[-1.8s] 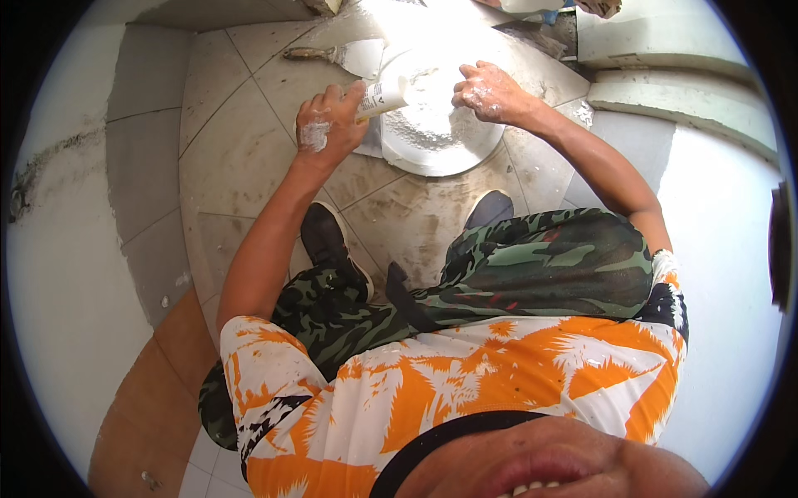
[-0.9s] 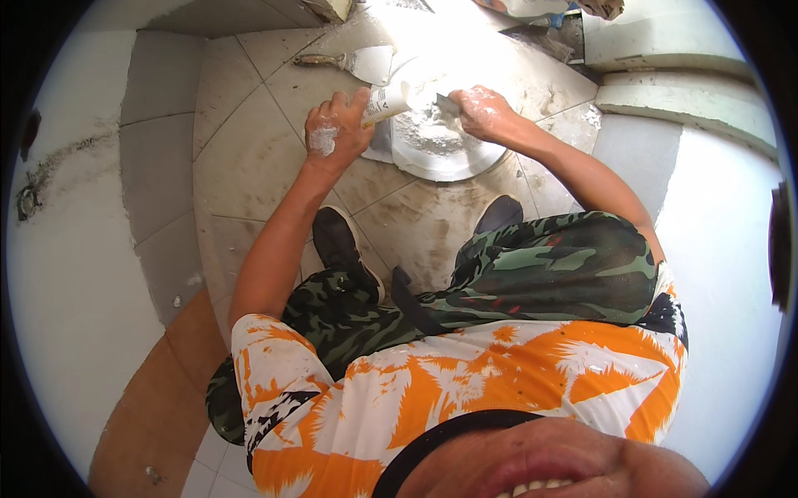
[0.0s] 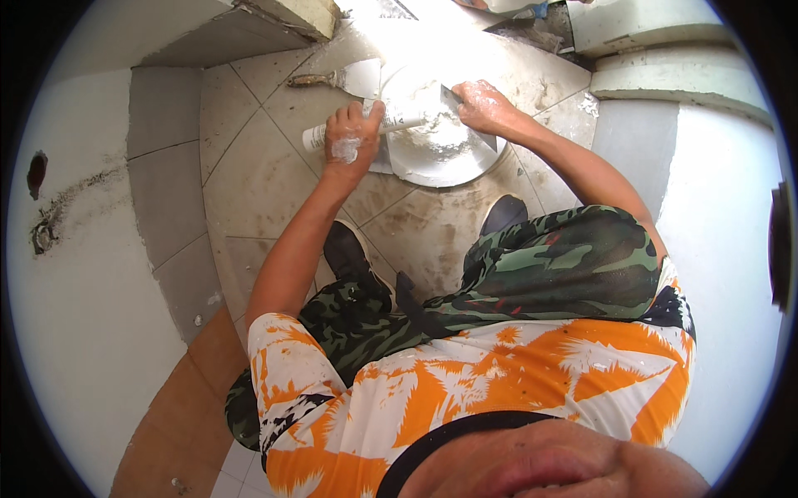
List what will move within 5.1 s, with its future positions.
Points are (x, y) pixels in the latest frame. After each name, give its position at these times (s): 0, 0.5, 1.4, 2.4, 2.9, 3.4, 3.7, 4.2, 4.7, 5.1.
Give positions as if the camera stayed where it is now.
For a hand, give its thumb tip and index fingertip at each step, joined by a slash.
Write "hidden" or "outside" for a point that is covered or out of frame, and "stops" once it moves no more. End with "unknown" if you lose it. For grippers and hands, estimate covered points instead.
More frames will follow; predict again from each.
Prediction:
white plastic tube with yellow labels: (368, 124) (363, 121) (281, 102) (193, 70) (193, 79) stops
rectangular metal scraper with black grip: (455, 105) (457, 101) (456, 106) (487, 124) (474, 135) (471, 127) (475, 131) (470, 121) stops
putty knife with wooden handle: (340, 78) (340, 78) (340, 78) (340, 78) (330, 81) (378, 108) (390, 112) (425, 134) (430, 132) (407, 116)
left hand: (371, 132)/(379, 106) (367, 129)/(373, 101) (306, 102)/(278, 87) (243, 65)/(224, 61) (315, 88)/(320, 77) (346, 121)/(368, 122) (358, 125)/(375, 129) (413, 161)/(405, 144) (413, 152)/(406, 135) (397, 142)/(392, 127)
right hand: (465, 109)/(461, 104) (468, 102)/(464, 98) (461, 104)/(460, 99) (494, 110)/(496, 107) (479, 117)/(476, 113) (475, 112)/(475, 109) (479, 113)/(477, 107) (484, 120)/(483, 109) (482, 124)/(479, 106) (491, 142)/(483, 125)

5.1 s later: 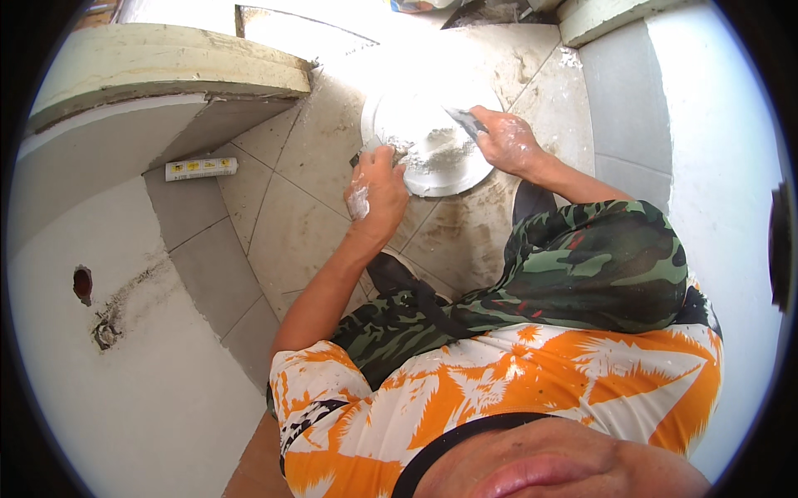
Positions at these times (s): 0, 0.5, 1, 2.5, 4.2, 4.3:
rectangular metal scraper with black grip: (465, 123) (463, 127) (449, 122) (455, 130) (478, 113) (477, 114)
putty knife with wooden handle: (390, 147) (388, 160) (399, 162) (380, 157) (387, 151) (386, 152)
left hand: (399, 168)/(389, 156) (384, 173)/(381, 170) (382, 168)/(395, 168) (369, 158)/(379, 168) (381, 156)/(389, 163) (382, 156)/(391, 162)
right hand: (488, 135)/(475, 121) (471, 121)/(457, 109) (474, 132)/(453, 111) (487, 119)/(460, 116) (489, 102)/(481, 99) (486, 101)/(482, 100)

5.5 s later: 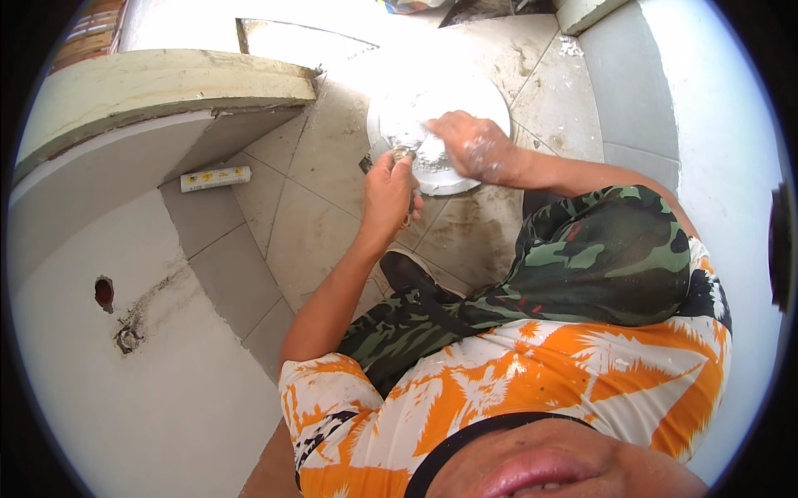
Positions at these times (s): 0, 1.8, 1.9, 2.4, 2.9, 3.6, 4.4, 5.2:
rectangular metal scraper with black grip: (430, 139) (463, 137) (466, 136) (448, 107) (442, 134) (422, 151) (390, 139) (306, 173)
putty knife with wooden handle: (403, 149) (427, 168) (430, 169) (414, 156) (383, 166) (447, 148) (446, 76) (477, 99)
left hand: (400, 165)/(407, 167) (437, 180)/(422, 179) (441, 181)/(427, 181) (403, 165)/(429, 171) (380, 177)/(403, 177) (448, 156)/(455, 156) (355, 148)/(372, 142) (267, 172)/(265, 162)
right hand: (439, 147)/(421, 129) (470, 129)/(465, 135) (472, 133)/(467, 138) (459, 112)/(460, 106) (455, 119)/(453, 119) (445, 148)/(454, 153) (473, 73)/(454, 72) (489, 98)/(495, 98)

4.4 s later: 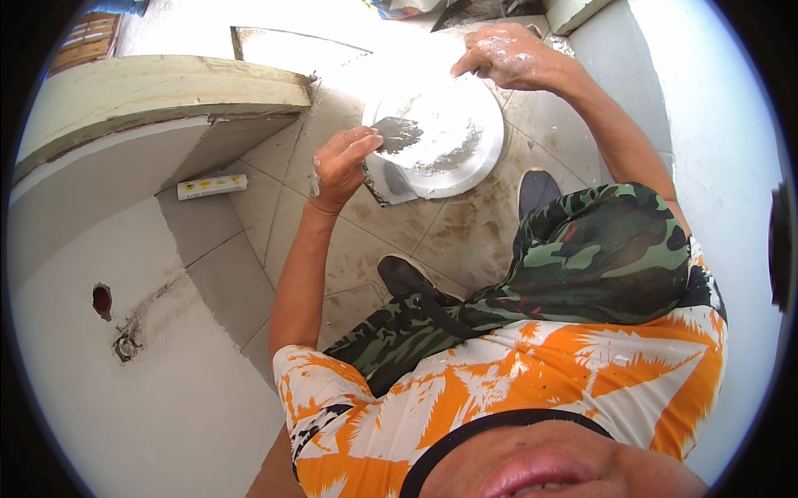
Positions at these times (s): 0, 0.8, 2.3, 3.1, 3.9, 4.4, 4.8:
rectangular metal scraper with black grip: (397, 133) (309, 168) (366, 111) (355, 119) stops
putty knife with wooden handle: (454, 72) (484, 97) (433, 112) (440, 125) (434, 128) (431, 126) (429, 112)
left hand: (360, 142)/(378, 136) (271, 165)/(269, 155) (351, 86)/(347, 82) (411, 204)/(384, 154) (409, 196)/(386, 160) (423, 196)/(388, 171) (232, 176)/(215, 203)
right hand: (481, 71)/(462, 69) (497, 96)/(502, 96) (439, 103)/(447, 103) (446, 110)/(449, 109) (446, 117)/(451, 114) (436, 114)/(442, 112) (428, 98)/(435, 96)

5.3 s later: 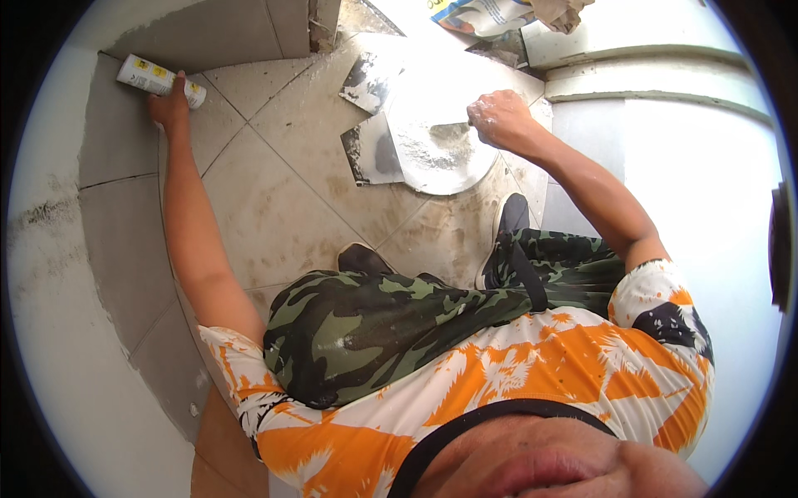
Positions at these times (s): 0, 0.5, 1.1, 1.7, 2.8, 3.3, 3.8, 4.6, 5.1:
white plastic tube with yellow labels: (161, 81) (230, 74) (405, 141) (430, 125) (328, 107) (292, 103) (290, 106) (292, 112) (283, 108)
putty knife with wooden handle: (465, 126) (450, 132) (471, 112) (473, 120) (466, 95) (462, 93) (446, 89) (442, 112) (463, 129)
left hand: (182, 72)/(162, 87) (258, 100)/(235, 85) (384, 173)/(375, 139) (397, 161)/(390, 128) (324, 150)/(297, 116) (299, 146)/(267, 113) (301, 152)/(268, 117) (307, 153)/(272, 121) (302, 146)/(263, 114)
right hand: (475, 118)/(479, 119) (462, 126)/(467, 128) (483, 109)/(477, 102) (480, 117)/(483, 111) (476, 87)/(474, 86) (475, 92)/(471, 90) (454, 87)/(455, 89) (449, 98)/(452, 99) (474, 121)/(476, 123)

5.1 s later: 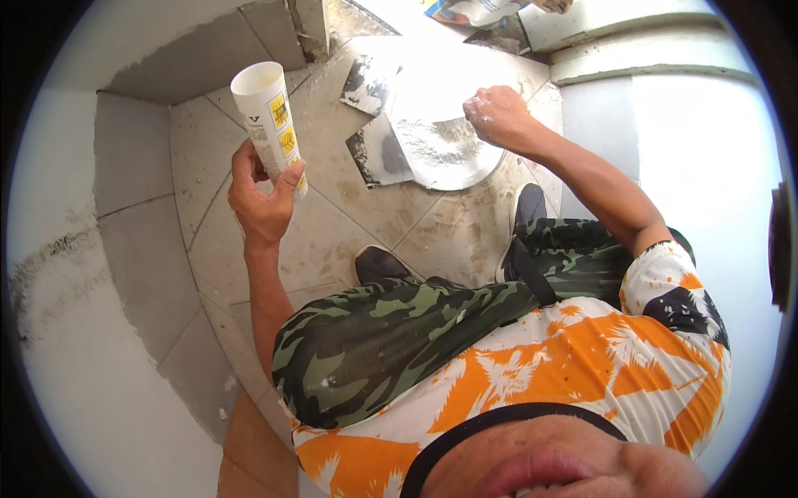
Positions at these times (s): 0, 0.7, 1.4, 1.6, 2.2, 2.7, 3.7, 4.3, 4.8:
white plastic tube with yellow labels: (272, 129) (280, 135) (294, 134) (287, 137) (279, 139) (284, 135) (385, 136) (406, 123) (403, 115)
putty knife with wooden handle: (463, 123) (461, 123) (455, 120) (465, 119) (480, 106) (460, 120) (476, 117) (462, 118) (466, 115)
left hand: (301, 160)/(260, 133) (304, 168)/(266, 140) (315, 169)/(277, 140) (307, 170)/(269, 143) (307, 173)/(265, 144) (310, 169)/(269, 142) (364, 173)/(368, 133) (376, 149)/(392, 121) (369, 143)/(386, 110)
right hand: (472, 114)/(475, 116) (473, 113)/(475, 114) (460, 110)/(464, 110) (474, 107)/(475, 104) (493, 95)/(493, 89) (470, 106)/(473, 105) (486, 114)/(490, 111) (463, 99)/(459, 99) (476, 98)/(472, 96)

